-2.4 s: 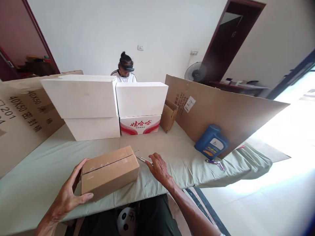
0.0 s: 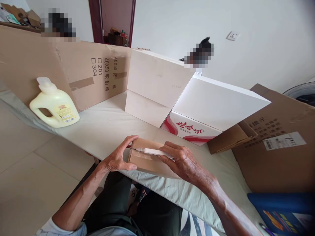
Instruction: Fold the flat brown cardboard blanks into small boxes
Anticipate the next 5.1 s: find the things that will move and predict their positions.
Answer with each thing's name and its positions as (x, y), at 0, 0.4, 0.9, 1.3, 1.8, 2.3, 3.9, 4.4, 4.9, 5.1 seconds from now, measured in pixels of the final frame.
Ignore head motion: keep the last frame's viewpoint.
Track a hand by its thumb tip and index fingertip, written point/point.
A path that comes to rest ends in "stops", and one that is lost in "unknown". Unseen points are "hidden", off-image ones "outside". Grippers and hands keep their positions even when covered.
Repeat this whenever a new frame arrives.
white utility knife: (154, 152) (149, 152) (146, 150) (167, 153) (198, 158) (183, 175) (196, 193) stops
left hand: (135, 167)/(138, 137) (135, 167)/(138, 137) (134, 166)/(138, 138) (134, 163)/(136, 137) (136, 160)/(135, 133) (133, 149)/(135, 132) (136, 139)/(131, 134) unknown
right hand: (158, 154)/(159, 157) (154, 152)/(154, 156) (150, 150)/(158, 156) (171, 150)/(180, 159) (206, 160)/(202, 161) (186, 178)/(182, 178) (174, 178)/(176, 178) (177, 180)/(177, 172) (175, 172)/(177, 164) (174, 171)/(175, 168)

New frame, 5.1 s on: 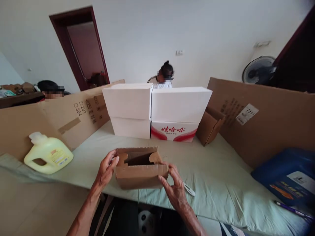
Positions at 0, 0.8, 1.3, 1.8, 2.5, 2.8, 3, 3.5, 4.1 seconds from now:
small brown cardboard box: (141, 168) (141, 169) (140, 169) (137, 168) (139, 186) (137, 175) (138, 169) (137, 168) (146, 161)
left hand: (119, 156)/(119, 153) (121, 178)/(121, 182) (127, 180)/(121, 181) (123, 175)/(119, 173) (114, 199)/(116, 193) (117, 185)/(114, 180) (120, 173)/(117, 167) (122, 161)/(116, 154) (123, 161)/(119, 156)
right hand: (159, 175)/(160, 172) (161, 179)/(160, 179) (161, 176)/(162, 177) (149, 180)/(155, 178) (162, 200)/(164, 191) (158, 189)/(161, 183) (157, 176)/(158, 169) (156, 170)/(155, 164) (163, 158)/(162, 160)

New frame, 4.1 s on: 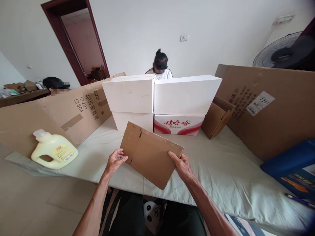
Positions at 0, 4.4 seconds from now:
small brown cardboard box: (150, 155) (231, 123)
left hand: (127, 156)/(123, 150) (132, 163)/(127, 165)
right hand: (168, 152)/(167, 154) (227, 136)/(226, 138)

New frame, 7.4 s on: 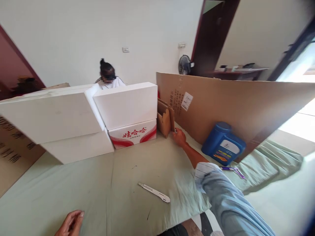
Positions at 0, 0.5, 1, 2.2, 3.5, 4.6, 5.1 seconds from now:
white utility knife: (155, 193) (155, 193) (146, 184) outside outside outside outside
left hand: (84, 209)/(83, 213) (83, 205)/(84, 210) (80, 204)/(78, 215) outside outside outside unknown
right hand: (172, 130)/(175, 129) (158, 166)/(159, 167) (146, 190)/(150, 191) outside outside outside unknown

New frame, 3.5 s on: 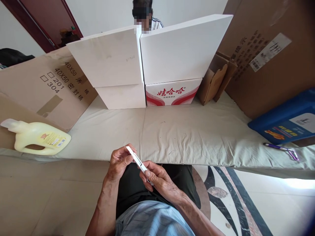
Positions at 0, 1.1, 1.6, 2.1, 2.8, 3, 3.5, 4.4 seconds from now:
white utility knife: (139, 163) (143, 164) (135, 159) (128, 155) (133, 156) (132, 157) (132, 157) (146, 150)
right hand: (146, 170)/(139, 171) (148, 157)/(142, 160) unknown

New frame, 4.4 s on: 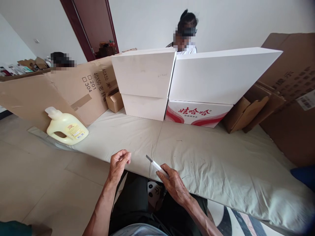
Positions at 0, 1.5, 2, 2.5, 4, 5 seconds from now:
white utility knife: (158, 167) (170, 151) (171, 151) (171, 151) (188, 156) (197, 165)
small open brown cardboard box: (115, 101) (115, 101) (118, 100) (115, 103) (140, 145) (145, 152)
left hand: (131, 152)/(128, 161) (118, 117)/(114, 113) (120, 104)/(113, 96) (111, 101)/(109, 101) (125, 157)/(123, 144) (126, 158)/(127, 139)
right hand: (156, 170)/(162, 178) (171, 153)/(171, 153) unknown

